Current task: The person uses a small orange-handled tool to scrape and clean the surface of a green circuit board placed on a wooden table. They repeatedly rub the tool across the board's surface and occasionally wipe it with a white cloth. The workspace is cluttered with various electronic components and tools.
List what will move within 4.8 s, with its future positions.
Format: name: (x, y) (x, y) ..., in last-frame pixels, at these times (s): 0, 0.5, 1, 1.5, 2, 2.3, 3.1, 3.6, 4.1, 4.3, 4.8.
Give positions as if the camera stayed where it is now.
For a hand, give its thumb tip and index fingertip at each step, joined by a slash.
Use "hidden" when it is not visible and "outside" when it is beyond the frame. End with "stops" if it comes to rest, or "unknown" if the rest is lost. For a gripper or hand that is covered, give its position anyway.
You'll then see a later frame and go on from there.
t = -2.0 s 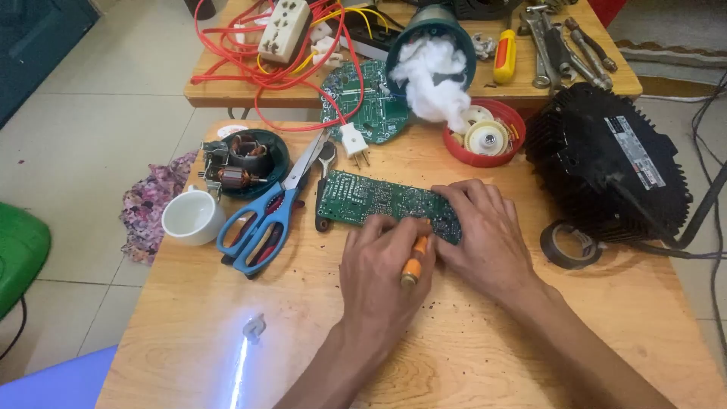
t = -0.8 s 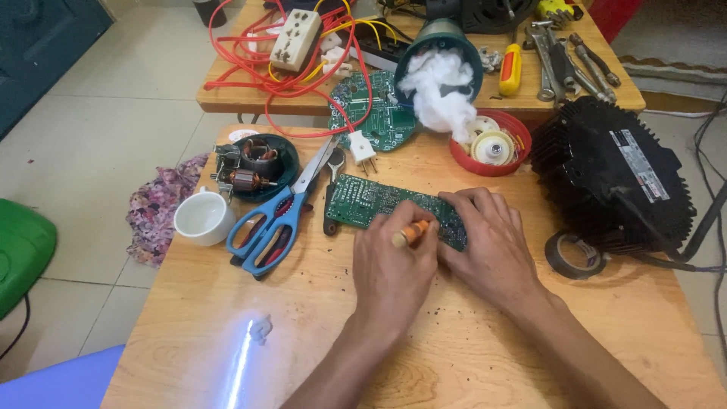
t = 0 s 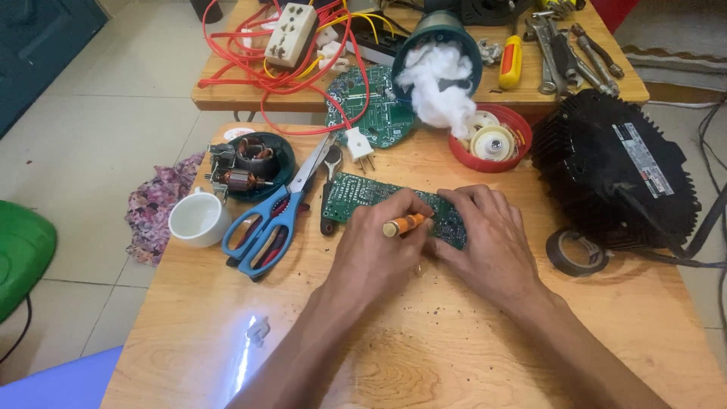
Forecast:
orange-handled small tool: (404, 224) (419, 229) (395, 216) (372, 215) (345, 206) (353, 190) (342, 197) (362, 207) (383, 230) (383, 231) (378, 247)
long rectangular green circuit board: (389, 204) (391, 203) (394, 203) (399, 208) (397, 257) (402, 253) (397, 241) (410, 250) stops
left hand: (424, 230)/(432, 222) (437, 223)/(442, 217) (425, 217)/(427, 215) (410, 208)/(405, 205) (379, 193)/(368, 208) (387, 184)/(378, 204) (374, 176)/(383, 196) (391, 184)/(399, 179) (410, 213)/(409, 211) (409, 212)/(408, 211) (402, 228)/(396, 229)
right hand: (430, 242)/(441, 195) (435, 241)/(440, 196) (430, 241)/(441, 194) (427, 254)/(431, 193) (454, 237)/(405, 183) (413, 224)/(456, 184) (412, 206)/(428, 171) (418, 200)/(422, 169) stops

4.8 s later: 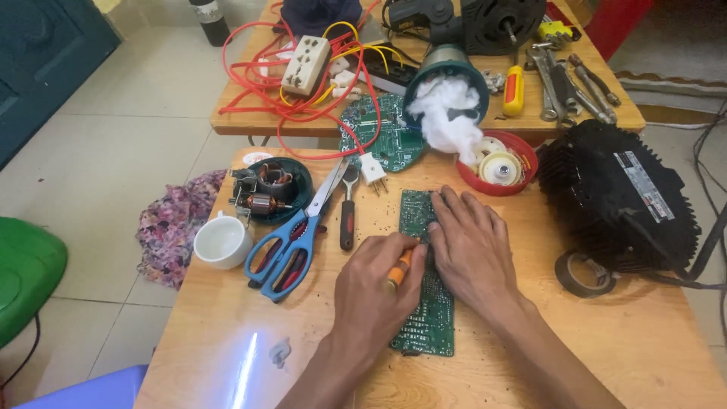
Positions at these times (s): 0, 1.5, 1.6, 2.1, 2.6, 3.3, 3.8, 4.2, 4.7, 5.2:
orange-handled small tool: (399, 269) (395, 290) (397, 292) (414, 297) (431, 280) (401, 299) (399, 308) (385, 304) (377, 299) (382, 293)
long rectangular green circuit board: (427, 275) (428, 275) (429, 275) (432, 274) (432, 270) (402, 254) (399, 253) (402, 252) stops
left hand: (421, 251)/(415, 252) (419, 270)/(424, 250) (421, 273)/(426, 255) (425, 274)/(426, 257) (431, 260)/(431, 248) (411, 281)/(414, 271) (414, 282)/(419, 264) (405, 283)/(416, 263) (406, 280)/(412, 268) (407, 272)/(411, 259)
right hand: (433, 225)/(433, 195) (436, 225)/(433, 194) (436, 225)/(433, 194) (436, 224)/(433, 194) (436, 225)/(435, 196) (432, 238)/(446, 211) stops

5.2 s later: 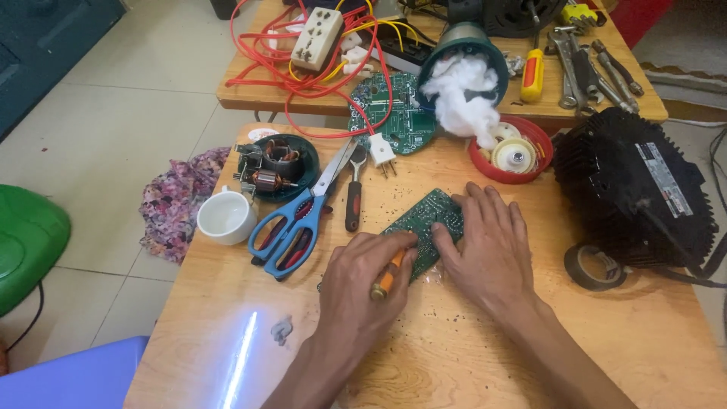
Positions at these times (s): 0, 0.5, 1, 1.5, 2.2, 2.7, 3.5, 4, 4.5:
orange-handled small tool: (387, 276) (382, 268) (373, 264) (369, 256) (356, 238) (361, 215) (356, 218) (359, 228) (347, 220)
long rectangular green circuit board: (410, 235) (413, 242) (413, 256) (403, 264) stops
left hand: (414, 256)/(418, 243) (412, 251)/(415, 239) (407, 256)/(414, 236) (398, 249)/(411, 237) (396, 234)/(405, 228) (397, 212)/(399, 221) (391, 217)/(396, 229) (397, 222)/(401, 229) (387, 211)/(389, 231)
right hand: (437, 226)/(455, 200) (437, 227)/(453, 200) (436, 225)/(453, 198) (433, 222)/(448, 197) (432, 222)/(447, 196) (432, 222)/(447, 196) (432, 219)/(446, 194) (431, 220)/(447, 195) (418, 265)/(420, 220)

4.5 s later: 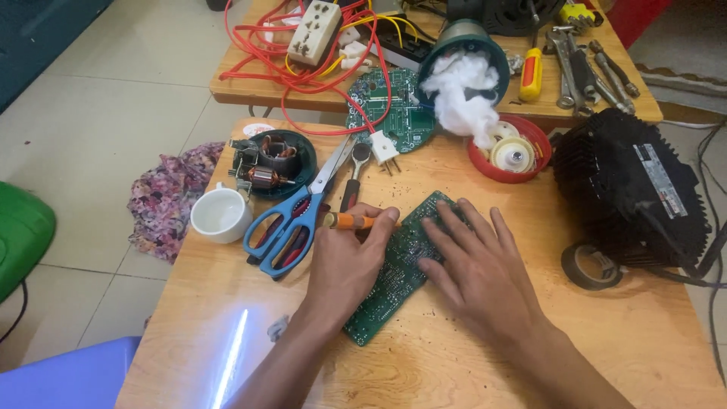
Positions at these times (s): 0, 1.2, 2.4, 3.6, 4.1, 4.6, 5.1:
orange-handled small tool: (350, 220) (355, 200) (402, 222) (416, 229) (414, 211) (410, 208) (405, 204)
long rectangular green circuit board: (401, 269) (408, 247) (441, 207) stops
left hand: (391, 212)/(392, 232) (406, 200)/(397, 213) (441, 220)/(438, 224) (459, 237)/(452, 228) (456, 229)/(450, 228) (452, 229)/(449, 228) (449, 227)/(446, 225)
right hand: (421, 266)/(423, 221) (430, 274)/(443, 212) (445, 253)/(493, 213) stops

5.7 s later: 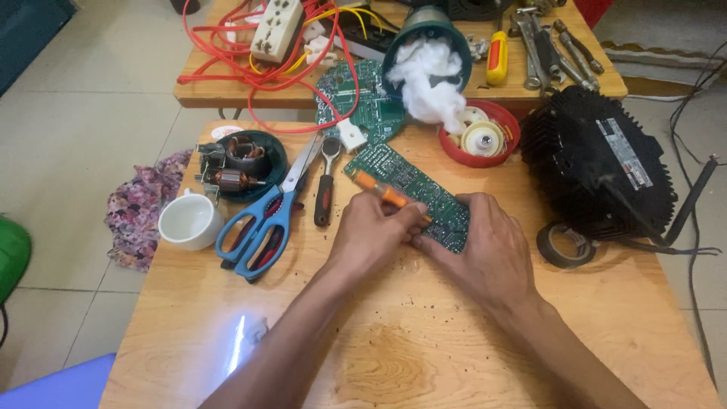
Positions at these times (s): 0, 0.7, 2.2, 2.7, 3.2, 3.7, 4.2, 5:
orange-handled small tool: (382, 190) (376, 192) (425, 247) (354, 227) (401, 267) (405, 278) (415, 284) (380, 247)
long rectangular green circuit board: (411, 194) (410, 193) (413, 195) (436, 212) (435, 194) (431, 202) stops
left hand: (423, 212)/(422, 214) (414, 210)/(414, 214) (431, 236)/(431, 232) (403, 213)/(397, 216) (429, 249)/(420, 250) (427, 253)/(418, 256) (428, 254)/(422, 258) (419, 243)/(413, 241)
right hand: (417, 240)/(461, 199) (417, 238)/(461, 199) (434, 237)/(461, 202) (471, 218)/(474, 205) (457, 215)/(462, 212) (456, 209)/(453, 219) (457, 203)/(472, 239) (461, 201)/(467, 244)

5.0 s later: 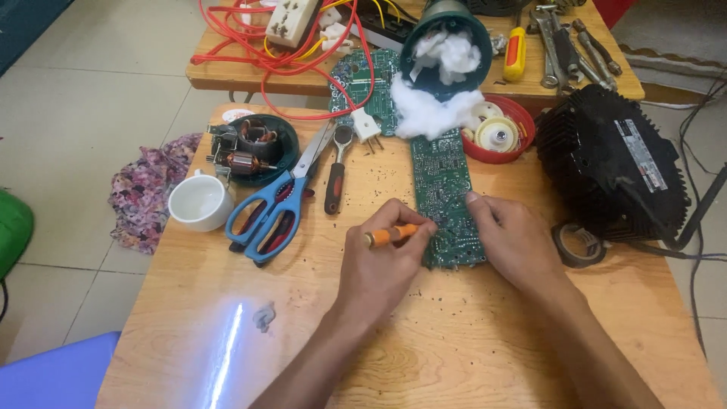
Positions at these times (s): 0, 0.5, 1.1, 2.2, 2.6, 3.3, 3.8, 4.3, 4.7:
orange-handled small tool: (391, 235) (358, 234) (373, 238) (370, 235) (370, 236) (375, 235) (395, 243) (405, 267) (409, 267)
long rectangular green circuit board: (444, 193) (442, 191) (465, 249) (461, 248) (461, 248) (461, 248) (462, 248) (461, 254) (459, 255)
white cotton wad: (434, 110) (434, 110) (434, 110) (394, 110) (431, 59) (429, 62) (435, 79) stops
left hand: (431, 232)/(425, 231) (409, 209)/(403, 210) (413, 214)/(411, 226) (411, 222)/(406, 223) (409, 211)/(404, 227) (415, 212)/(410, 230) (429, 224)/(423, 233) (434, 244)/(425, 254) (436, 244)/(427, 252)
right hand: (472, 193)/(476, 237) (448, 197)/(467, 179) (470, 235)/(501, 261) (395, 137)/(421, 112) (419, 96)/(426, 99) (393, 103)/(414, 54) (446, 197)/(441, 163) (445, 202)/(449, 162) (442, 205)/(443, 167)

